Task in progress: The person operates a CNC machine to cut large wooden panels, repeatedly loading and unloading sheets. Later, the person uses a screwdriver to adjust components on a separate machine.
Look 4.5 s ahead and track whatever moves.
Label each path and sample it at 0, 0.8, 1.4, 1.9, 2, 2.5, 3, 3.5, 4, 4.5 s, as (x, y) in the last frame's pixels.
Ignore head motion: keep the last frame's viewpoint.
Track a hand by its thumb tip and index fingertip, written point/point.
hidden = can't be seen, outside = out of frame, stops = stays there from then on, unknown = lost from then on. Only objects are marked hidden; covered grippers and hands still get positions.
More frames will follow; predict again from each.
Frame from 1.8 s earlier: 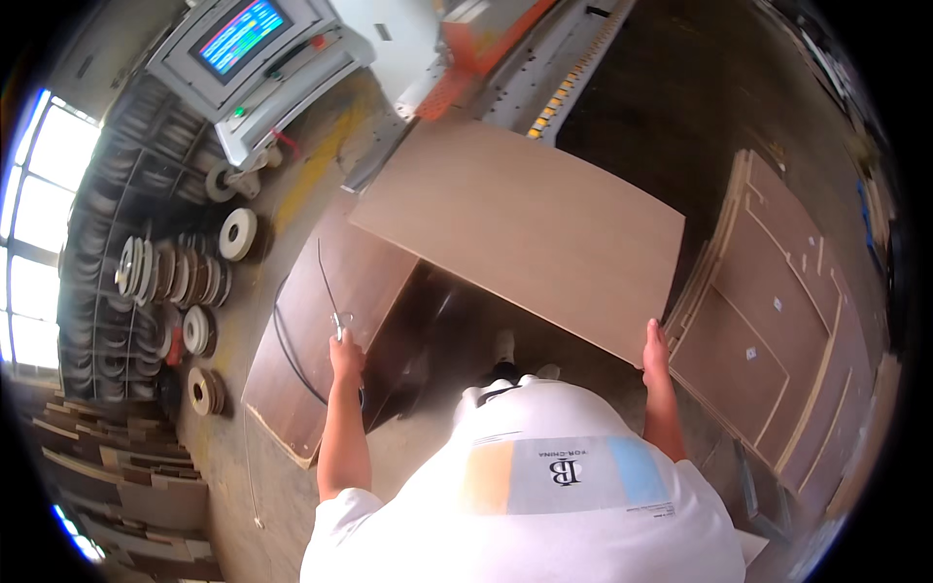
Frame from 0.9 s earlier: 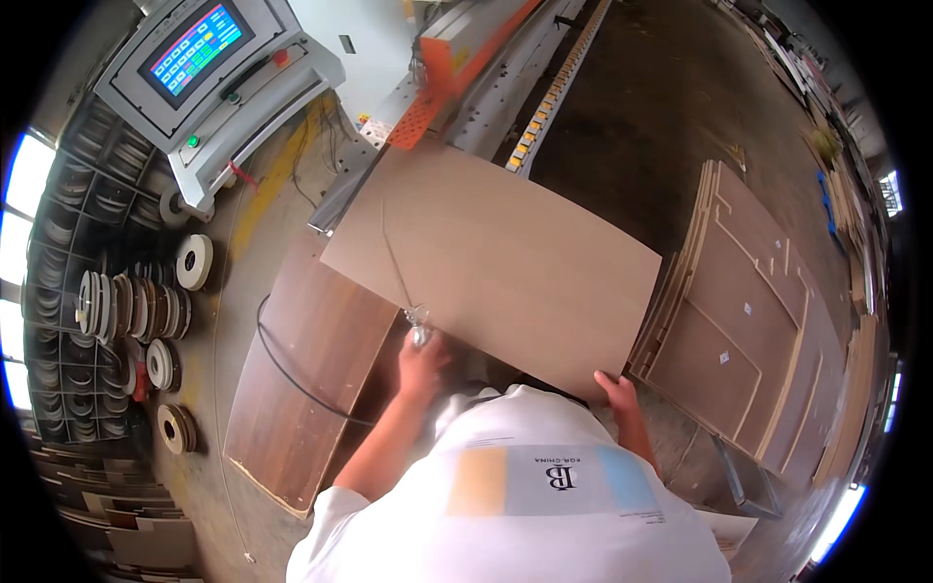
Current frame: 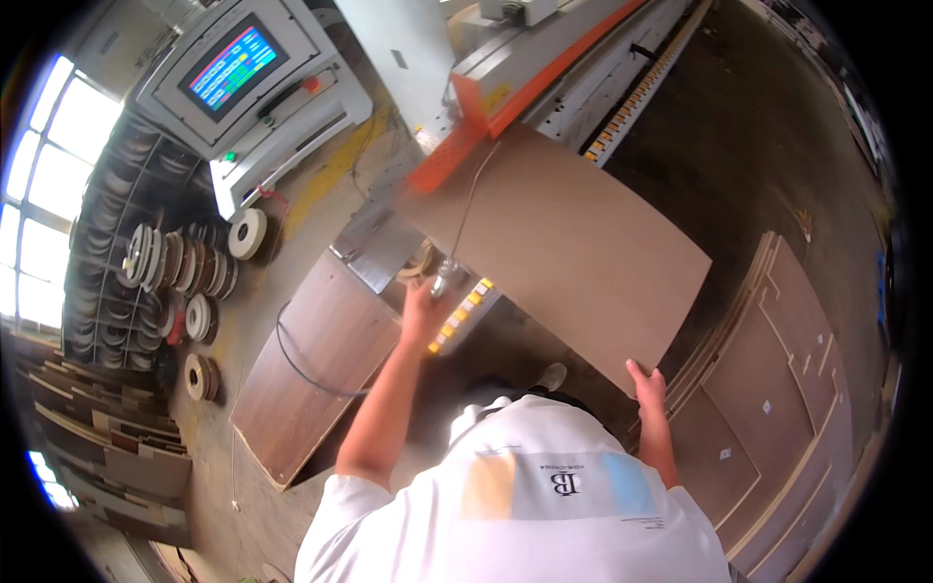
large brown wooden panel: (561, 248) (636, 71) (636, 71) (636, 71) (636, 71) (636, 71) (636, 71) hidden hidden hidden
metal air blow gun with hose: (446, 271) (268, 204) hidden hidden hidden hidden hidden hidden hidden hidden
left hand: (449, 290)/(443, 278) (285, 193)/(282, 196) (567, 419)/(579, 415) (596, 500)/(600, 494) (605, 499)/(608, 492) (666, 484)/(663, 477) (702, 519)/(699, 512) (712, 534)/(708, 527) (718, 541)/(715, 532) (711, 544)/(708, 536)
right hand: (631, 363)/(638, 365) (557, 464)/(562, 454) (550, 489)/(545, 487) (563, 550)/(559, 546) (575, 550)/(571, 546) (623, 575)/(620, 570) (714, 568)/(709, 566) (744, 567)/(734, 571) stops

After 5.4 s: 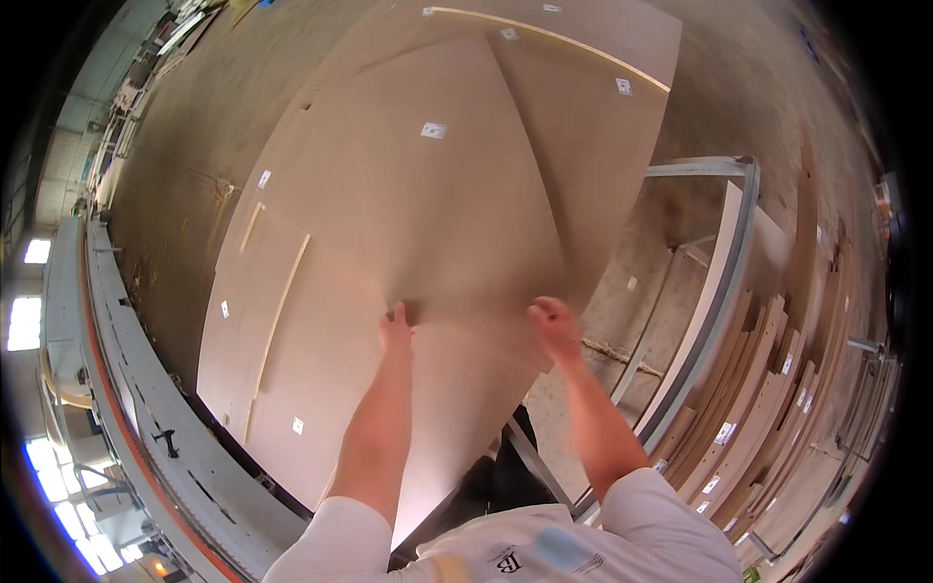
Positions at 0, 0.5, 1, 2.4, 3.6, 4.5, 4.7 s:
large brown wooden panel: (459, 168) (462, 227) (434, 245) (347, 548) outside (343, 572) (344, 575)
left hand: (400, 304)/(400, 313) (450, 383)/(434, 380) (470, 353)/(463, 336) (402, 575)/(400, 566) outside outside outside
right hand: (533, 310)/(540, 302) (589, 317)/(591, 314) (632, 349)/(645, 328) (476, 489)/(474, 478) (334, 581)/(341, 574) outside outside

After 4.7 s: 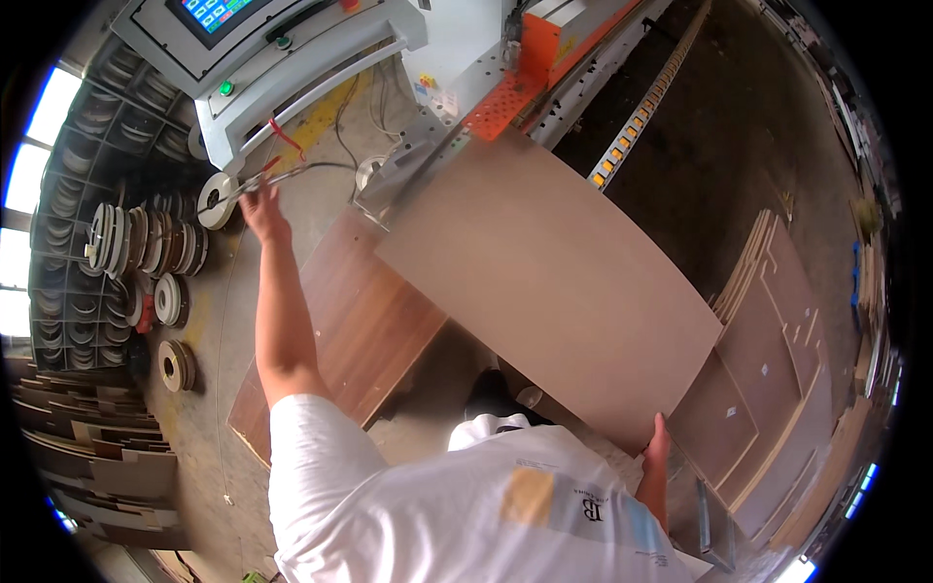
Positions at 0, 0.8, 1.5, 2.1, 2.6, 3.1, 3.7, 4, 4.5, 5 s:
metal air blow gun with hose: (255, 182) (484, 365) (458, 465) (344, 415) (524, 463) (496, 401) (547, 346) (578, 296) (658, 418) (704, 497)
large brown wooden panel: (554, 283) (573, 287) (579, 294) (566, 291) (574, 285) (564, 289) (580, 249) (599, 220) (714, 73) (714, 73)
left hand: (260, 179)/(255, 177) (448, 341)/(433, 335) (420, 442)/(408, 429) (336, 395)/(331, 395) (484, 433)/(478, 416) (481, 368)/(478, 352) (525, 323)/(520, 301) (548, 280)/(542, 262) (594, 381)/(574, 358) (656, 443)/(644, 422)
right hand: (661, 415)/(650, 415) (660, 414)/(643, 416) (659, 410)/(647, 408) (657, 407)/(652, 404) (666, 413)/(654, 412) (637, 415)/(630, 418) (651, 381)/(652, 383) (672, 347)/(672, 347) (654, 401)/(656, 402) (539, 492)/(540, 490)

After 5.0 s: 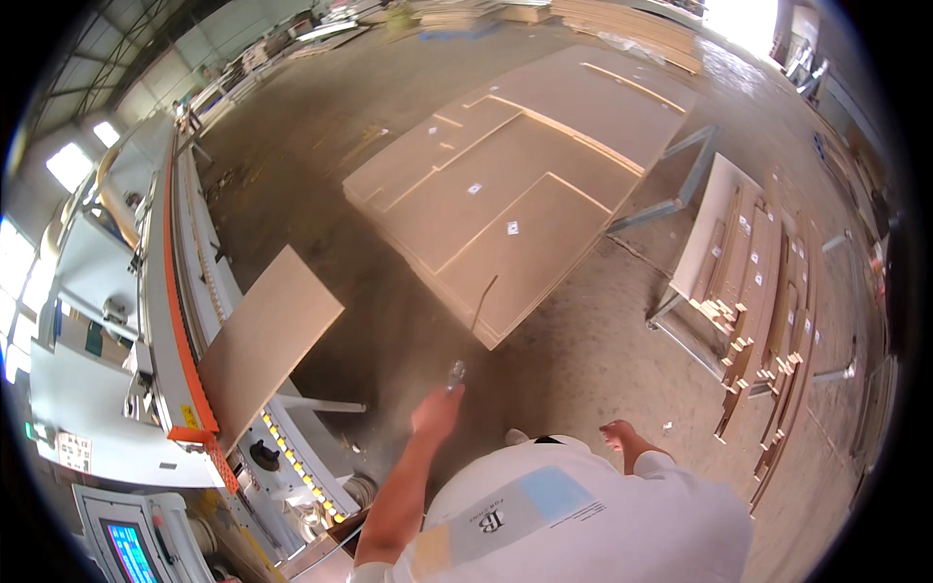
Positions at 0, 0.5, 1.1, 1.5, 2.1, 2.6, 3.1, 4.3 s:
metal air blow gun with hose: (456, 375) (499, 344) (515, 349) (384, 394) (408, 526) outside outside hidden
left hand: (457, 390)/(443, 398) (509, 354)/(491, 359) (518, 362)/(500, 366) (397, 403)/(397, 417) (410, 538)/(396, 534) outside (236, 573)/(242, 574) (340, 258)/(343, 259)
right hand: (591, 439)/(592, 436) (575, 401)/(572, 397) (592, 418)/(588, 422) (579, 399)/(575, 401) (466, 339)/(463, 352) (446, 419)/(453, 421) (504, 395)/(508, 398) (427, 275)/(433, 280)

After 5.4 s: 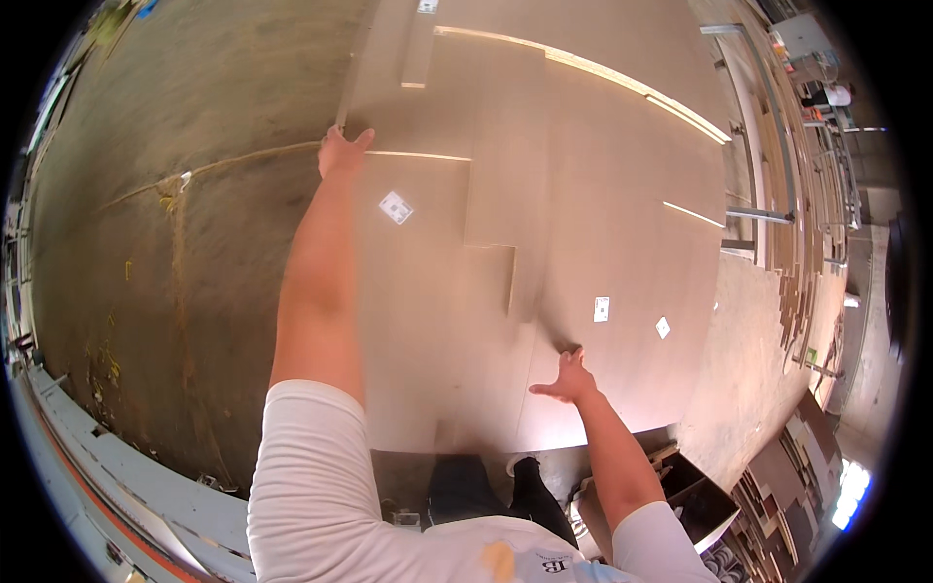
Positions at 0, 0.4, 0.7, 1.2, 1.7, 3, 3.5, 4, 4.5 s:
long narrow brown panel: (415, 80) (414, 79) (400, 103) (367, 242) (422, 386) (567, 400) (578, 419) (545, 520) (618, 562)
thin wooden strip with label: (418, 36) (407, 43) (400, 63) (361, 207) (406, 343) (641, 417) (652, 414) (677, 367) (645, 456)
left hand: (365, 134)/(333, 125) (352, 129)/(335, 114) (331, 181)/(325, 162) (294, 372)/(292, 366) (400, 480)/(406, 474) (627, 486)/(632, 478) (548, 437)/(558, 421) (578, 530)/(572, 517) (644, 542)/(630, 534)
right hand: (533, 392)/(570, 352) (533, 395)/(571, 354) (531, 395)/(569, 353) (533, 389)/(568, 347) (479, 434)/(498, 386) (650, 464)/(674, 437) (662, 468)/(690, 446) (679, 424)/(683, 399) (666, 456)/(656, 436)

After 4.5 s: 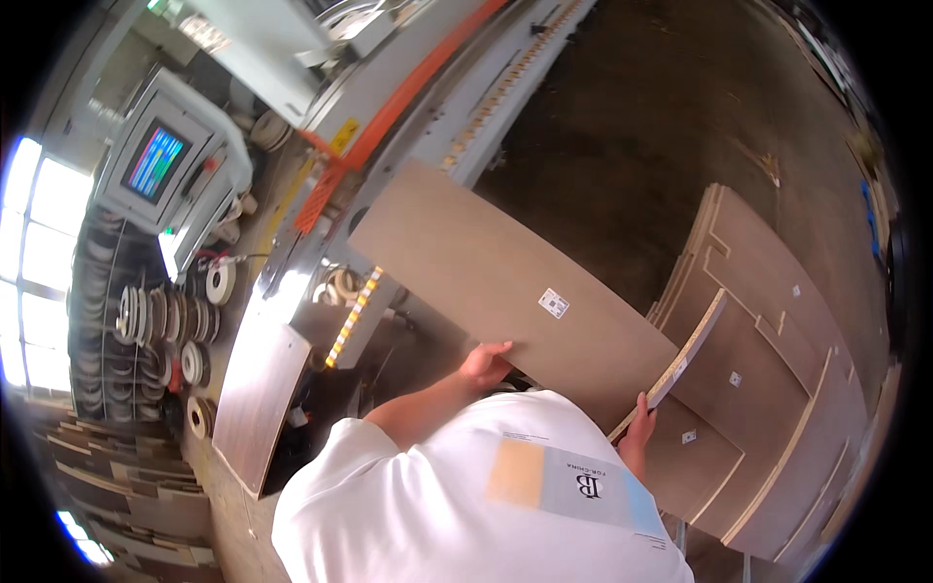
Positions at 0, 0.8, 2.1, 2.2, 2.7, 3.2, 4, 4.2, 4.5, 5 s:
metal air blow gun with hose: hidden (213, 260) (242, 384) (271, 409) (251, 412) (321, 472) (345, 455) (312, 412) (295, 366) (316, 329)
long narrow brown panel: (513, 291) (388, 342) (404, 339) (401, 338) (399, 338) (401, 334) (408, 329) (411, 336) (409, 338) (419, 308)
thin wooden strip with label: (681, 364) (586, 390) (553, 402) (549, 401) (553, 393) (541, 384) (552, 386) (554, 391) (549, 400) (569, 356)
left hand: (513, 341)/(526, 330) (310, 340)/(319, 344) (256, 388)/(251, 384) (284, 413)/(279, 408) (271, 414)/(268, 415) (328, 472)/(324, 460) (348, 452)/(351, 442) (326, 421)/(329, 418) (319, 374)/(324, 364) (339, 340)/(343, 327)
right hand: (647, 395)/(647, 395) (547, 429)/(556, 426) (522, 434)/(536, 426) (520, 432)/(536, 425) (513, 429)/(540, 424) (505, 424)/(546, 422) (513, 426)/(558, 426) (506, 434)/(549, 432) (500, 441)/(538, 440) (521, 404)/(564, 407)

